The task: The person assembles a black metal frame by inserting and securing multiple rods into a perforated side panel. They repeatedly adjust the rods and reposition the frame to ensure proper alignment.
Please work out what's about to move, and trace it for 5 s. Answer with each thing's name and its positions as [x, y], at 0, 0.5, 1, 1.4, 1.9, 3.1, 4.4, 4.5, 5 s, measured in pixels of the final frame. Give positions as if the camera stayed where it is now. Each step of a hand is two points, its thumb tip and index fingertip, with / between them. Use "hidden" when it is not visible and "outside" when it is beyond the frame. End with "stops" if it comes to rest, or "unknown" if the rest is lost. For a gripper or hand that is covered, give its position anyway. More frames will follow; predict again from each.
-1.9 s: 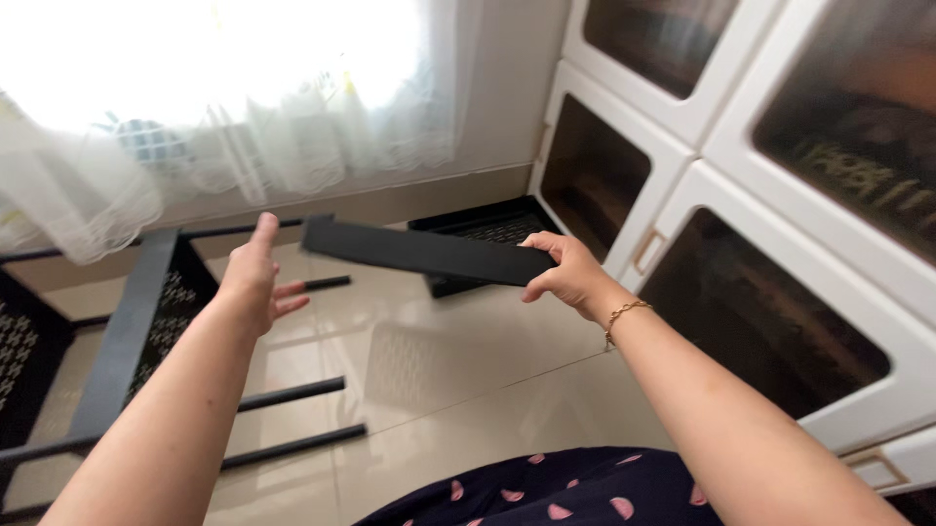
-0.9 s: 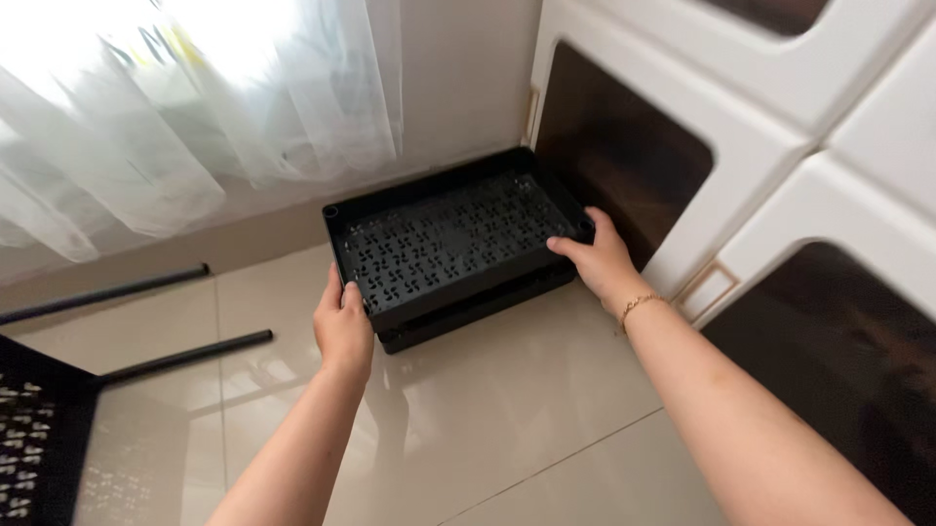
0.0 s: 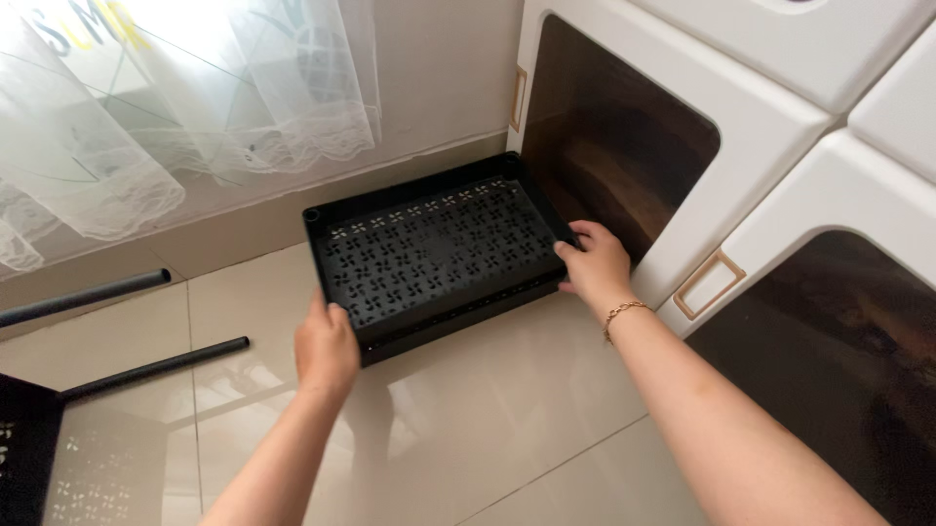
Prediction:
black perforated tray: [439, 251] [437, 262] [367, 315] stops
black shelf rack frame: [26, 446] [26, 446] [26, 446] [38, 404] [38, 447] [49, 442] [36, 450] stops
left hand: [332, 306]/[321, 288] [338, 297]/[306, 288] outside [67, 501]/[7, 491] outside/[8, 522] outside outside stops
right hand: [558, 246]/[568, 228] [541, 249]/[566, 216] [182, 507]/[230, 463] outside/[204, 521] outside/[185, 521] [221, 521]/[224, 513] outside outside outside

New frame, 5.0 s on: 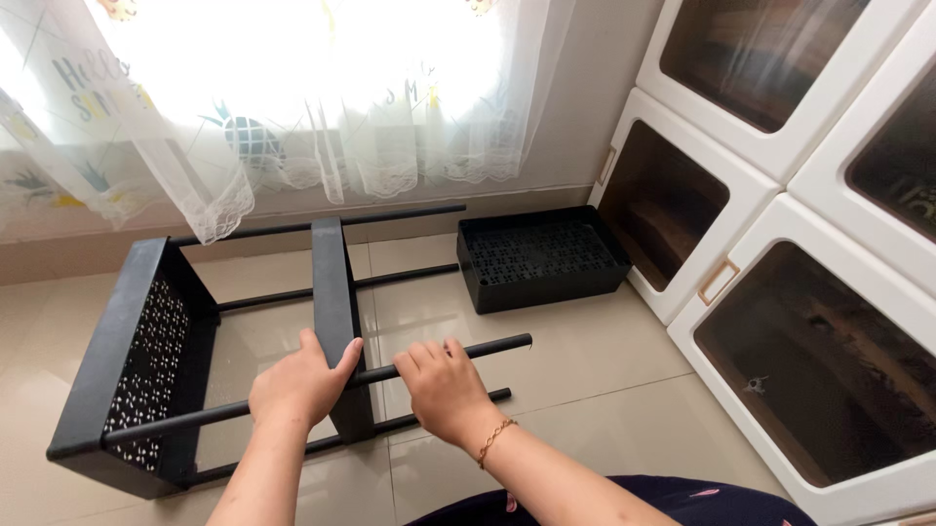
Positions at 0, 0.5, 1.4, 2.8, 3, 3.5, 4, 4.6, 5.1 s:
right hand: [421, 383]/[405, 371] [410, 385]/[413, 374] [416, 382]/[398, 366] [412, 392]/[392, 372] [410, 387]/[395, 374] [401, 391]/[390, 366] [404, 395]/[405, 387] [403, 383]/[396, 380] [394, 394]/[398, 370]

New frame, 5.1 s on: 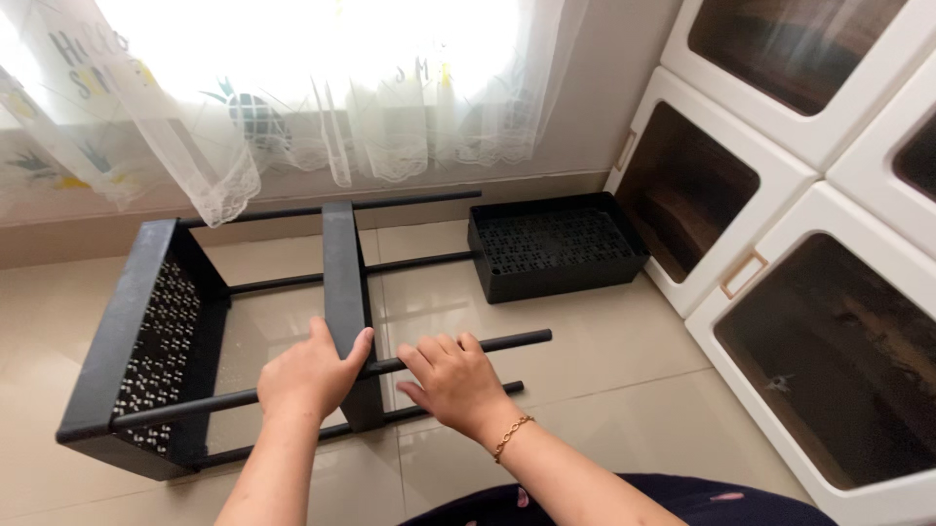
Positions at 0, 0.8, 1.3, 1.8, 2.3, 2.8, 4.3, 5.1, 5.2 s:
right hand: [402, 384]/[406, 360] [385, 376]/[402, 367] [390, 376]/[398, 359] [406, 383]/[410, 368] [409, 372]/[402, 369] [403, 379]/[387, 355] [406, 376]/[407, 367] [389, 388]/[413, 377] [390, 389]/[417, 375]

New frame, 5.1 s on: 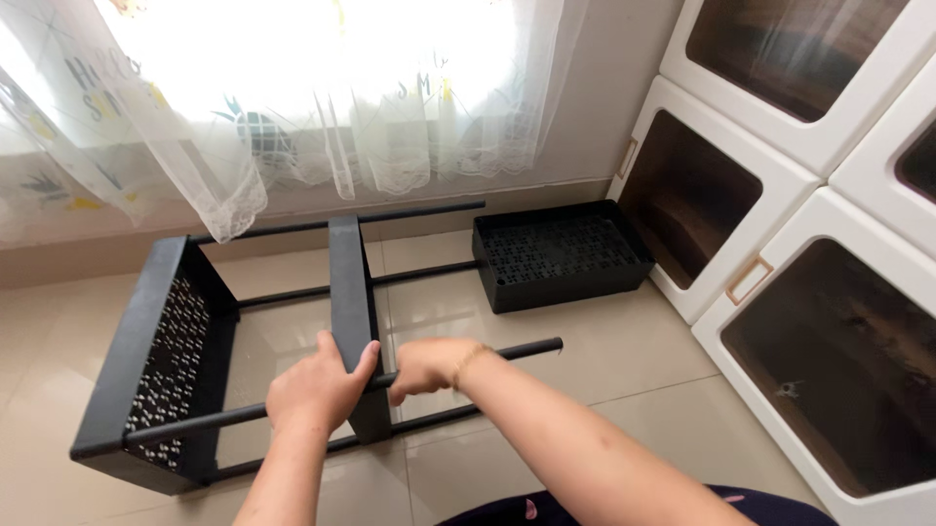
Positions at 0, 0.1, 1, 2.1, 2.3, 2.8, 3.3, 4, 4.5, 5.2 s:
right hand: [396, 404]/[419, 392] [396, 405]/[423, 390] [396, 388]/[405, 369] [391, 382]/[407, 389] [400, 394]/[393, 368] [387, 381]/[395, 378] [397, 396]/[414, 390] [405, 377]/[414, 374] [411, 387]/[409, 372] [410, 388]/[418, 386]

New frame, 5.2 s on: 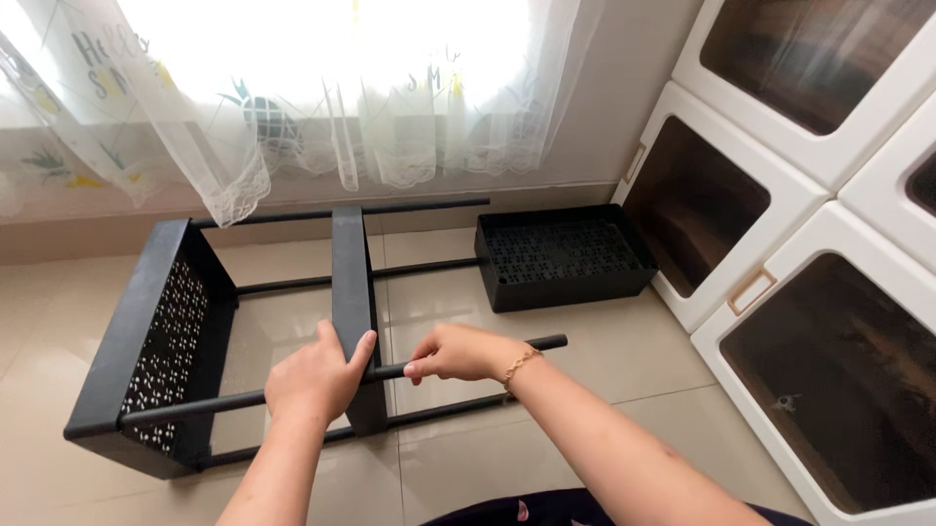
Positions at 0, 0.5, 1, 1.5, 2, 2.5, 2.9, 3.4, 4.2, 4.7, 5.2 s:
black shelf rack frame: [253, 336] [253, 340] [255, 338] [251, 333] [244, 327] [244, 327] [244, 327] [264, 346] [227, 336] [237, 338] [244, 335]
black rod: [469, 358] [470, 363] [468, 355] [480, 347] [568, 321] [557, 265] [565, 237] hidden hidden hidden hidden
black rod: [426, 206] [426, 206] [426, 206] [426, 206] [426, 206] [426, 206] [426, 206] [426, 206] [454, 267] [471, 293] [474, 283]
left hand: [368, 339]/[325, 349] [370, 335]/[328, 347] [371, 332]/[327, 343] [367, 339]/[317, 320] [499, 303]/[496, 300] [496, 256]/[495, 268] [446, 249]/[444, 228] [382, 335]/[342, 306] [349, 262]/[297, 220] [364, 289]/[317, 222] [368, 280]/[315, 218]
right hand: [405, 382]/[413, 380] [415, 376]/[410, 364] [406, 388]/[396, 363] [440, 358]/[444, 338] [550, 333]/[548, 317] [627, 264]/[634, 263] [615, 284]/[612, 277] [508, 276]/[508, 243] [419, 291]/[428, 272] [398, 325]/[410, 323] [410, 325]/[417, 294]

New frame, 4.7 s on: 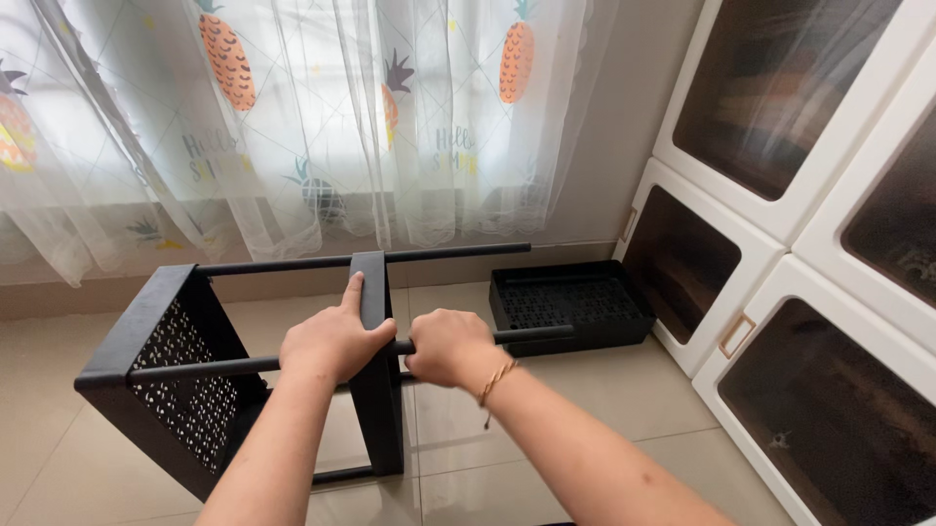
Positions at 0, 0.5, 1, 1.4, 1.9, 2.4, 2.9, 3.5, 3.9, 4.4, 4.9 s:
right hand: [416, 360]/[427, 359] [427, 358]/[434, 332] [433, 350]/[441, 335] [442, 350]/[440, 343] [440, 346]/[421, 326] [437, 346]/[432, 322] [429, 349]/[447, 338] [435, 360]/[444, 347] [432, 355]/[441, 348] [440, 351]/[432, 336] [438, 350]/[434, 332]

